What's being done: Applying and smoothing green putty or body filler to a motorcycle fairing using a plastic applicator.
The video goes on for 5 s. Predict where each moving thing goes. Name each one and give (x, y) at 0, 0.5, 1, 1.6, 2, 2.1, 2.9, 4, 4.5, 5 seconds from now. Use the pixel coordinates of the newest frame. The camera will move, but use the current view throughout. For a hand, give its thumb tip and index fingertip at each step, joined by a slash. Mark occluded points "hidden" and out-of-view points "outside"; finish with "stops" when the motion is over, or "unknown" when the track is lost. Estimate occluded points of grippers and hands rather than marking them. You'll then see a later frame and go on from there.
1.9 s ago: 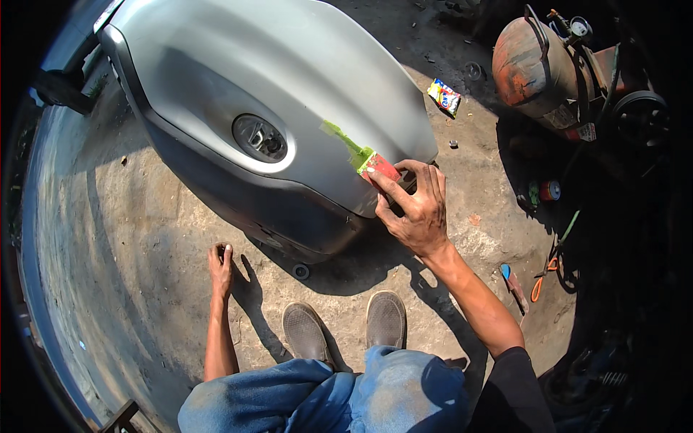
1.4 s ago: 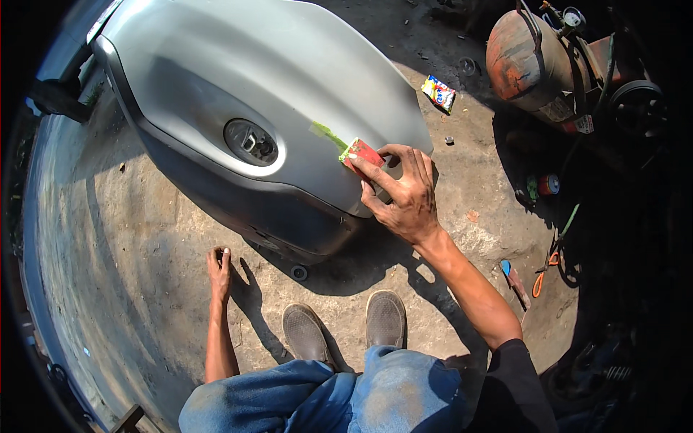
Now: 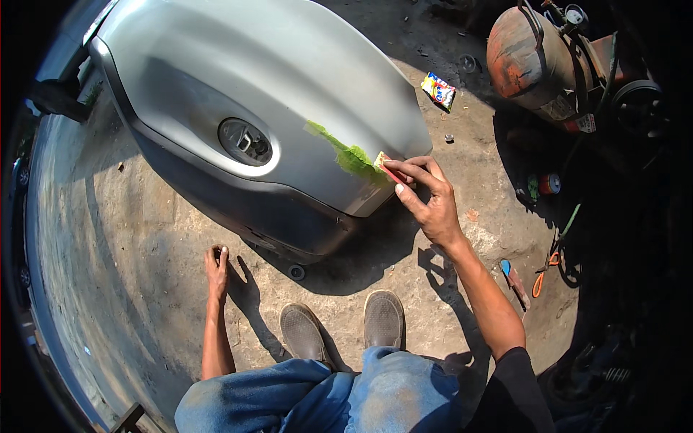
red plastic putty applicator: (389, 169) (360, 147) (373, 157) (386, 170) (403, 171) (395, 172) (403, 131) (386, 137) stops
right hand: (398, 190)/(392, 164) (379, 168)/(363, 144) (389, 177)/(376, 153) (401, 188)/(389, 165) (423, 184)/(406, 163) (414, 187)/(400, 164) (408, 161)/(401, 125) (399, 139)/(377, 123) (395, 133)/(373, 119) (385, 131)/(373, 124)

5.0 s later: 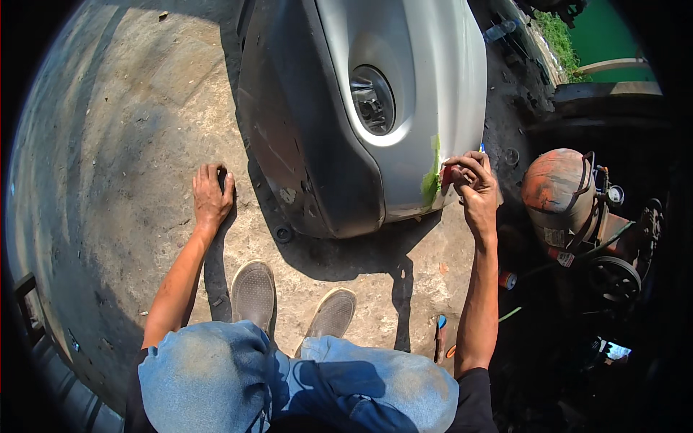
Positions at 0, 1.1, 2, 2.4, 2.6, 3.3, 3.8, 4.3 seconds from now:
red plastic putty applicator: (449, 175) (438, 181) (434, 183) (435, 178) (465, 193) (404, 201) (402, 197) (393, 201)
left hand: (228, 175)/(220, 166) (225, 173)/(216, 167) (224, 171)/(213, 165) (220, 171)/(211, 165) (221, 170)/(211, 165) (217, 170)/(206, 162) stops
right hand: (452, 173)/(450, 162) (444, 189)/(442, 170) (440, 191)/(439, 171) (443, 189)/(439, 170) (465, 202)/(471, 190) (409, 212)/(403, 206) (404, 208)/(396, 203) (399, 212)/(387, 213)

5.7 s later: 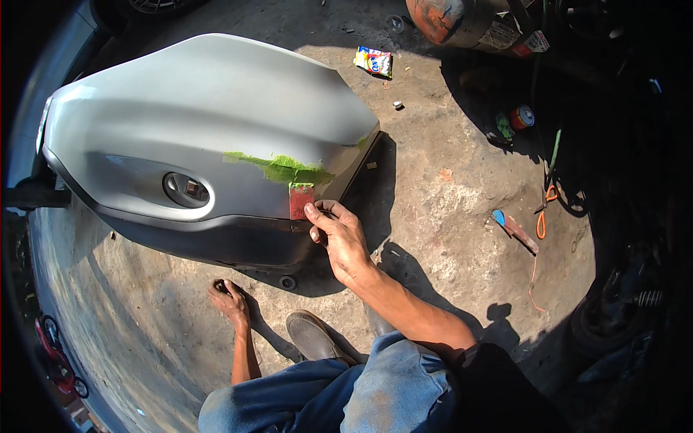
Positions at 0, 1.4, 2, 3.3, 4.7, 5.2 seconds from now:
red plastic putty applicator: (302, 201) (368, 224) (310, 184) (330, 184) (364, 181) (388, 222)
right hand: (309, 205)/(312, 209) (380, 222)/(377, 221) (319, 183)/(320, 177) (336, 185)/(338, 178) (361, 181)/(362, 176) (397, 220)/(397, 211)

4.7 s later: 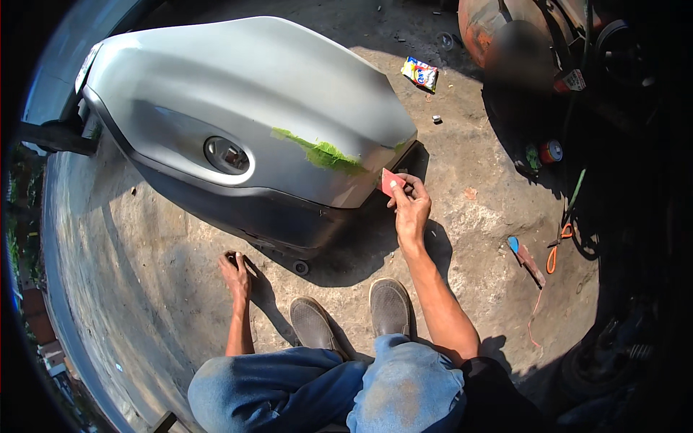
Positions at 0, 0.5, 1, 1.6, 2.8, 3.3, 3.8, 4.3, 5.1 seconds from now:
red plastic putty applicator: (392, 183) (408, 226) (374, 170) (361, 165) (355, 172) (395, 167) (390, 175) (385, 185) (359, 176)
right hand: (389, 183)/(390, 179) (417, 225)/(418, 217) (377, 171)/(383, 163) (361, 164)/(367, 158) (358, 172)/(365, 166) (402, 168)/(404, 160) (401, 183)/(397, 169) (403, 185)/(385, 193) (357, 193)/(360, 173)

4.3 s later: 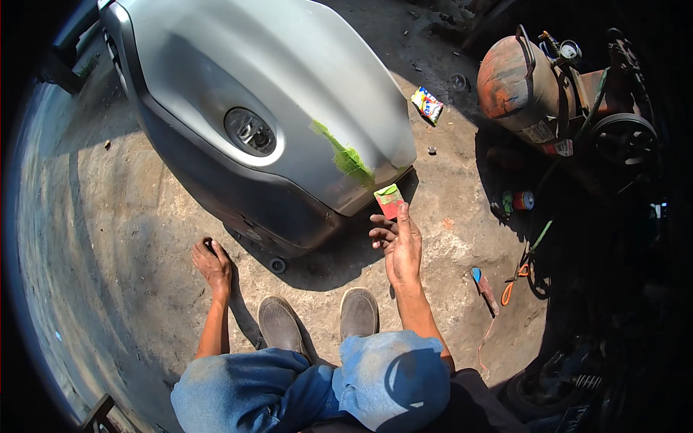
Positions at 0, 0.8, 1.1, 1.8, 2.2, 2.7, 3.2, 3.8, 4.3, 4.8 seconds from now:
red plastic putty applicator: (390, 201) (372, 188) (366, 187) (351, 195) (376, 198) (371, 193) (369, 188) (330, 184) (398, 236) (378, 208)
right hand: (409, 205)/(386, 209) (365, 203)/(374, 185) (358, 200)/(369, 182) (349, 212)/(356, 192) (376, 205)/(378, 194) (369, 193)/(366, 189) (364, 191)/(368, 181) (336, 195)/(331, 192) (407, 243)/(400, 236) (382, 210)/(382, 212)

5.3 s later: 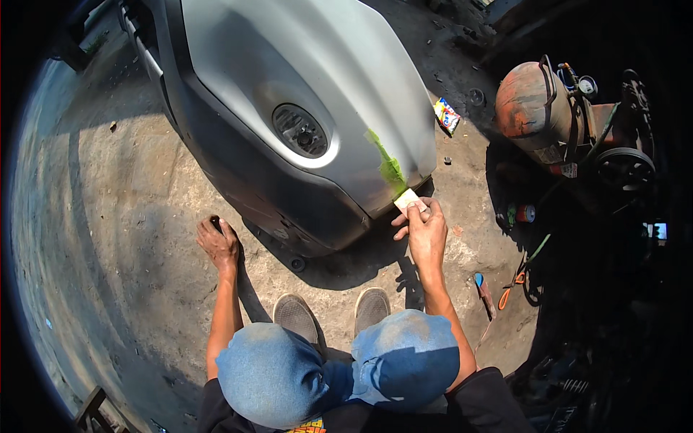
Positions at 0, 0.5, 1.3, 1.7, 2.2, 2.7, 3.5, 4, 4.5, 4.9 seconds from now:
red plastic putty applicator: (409, 202) (408, 197) (404, 181) (497, 210) (430, 291) (405, 261) (367, 291) (363, 291) (380, 272) (413, 220)
left hand: (219, 221)/(210, 219) (222, 222)/(213, 220) (223, 222)/(214, 220) (219, 220)/(209, 219) (222, 239)/(215, 235) (260, 298)/(256, 309) (294, 324)/(302, 308) (290, 324)/(293, 312) (282, 323)/(285, 311) (282, 321)/(286, 311)
right hand: (411, 203)/(409, 202) (412, 194)/(410, 196) (409, 177)/(408, 178) (502, 213)/(491, 210) (436, 292)/(429, 290) (422, 264)/(398, 266) (382, 291)/(357, 294) (379, 294)/(353, 288) (392, 275)/(369, 266) (421, 229)/(410, 216)

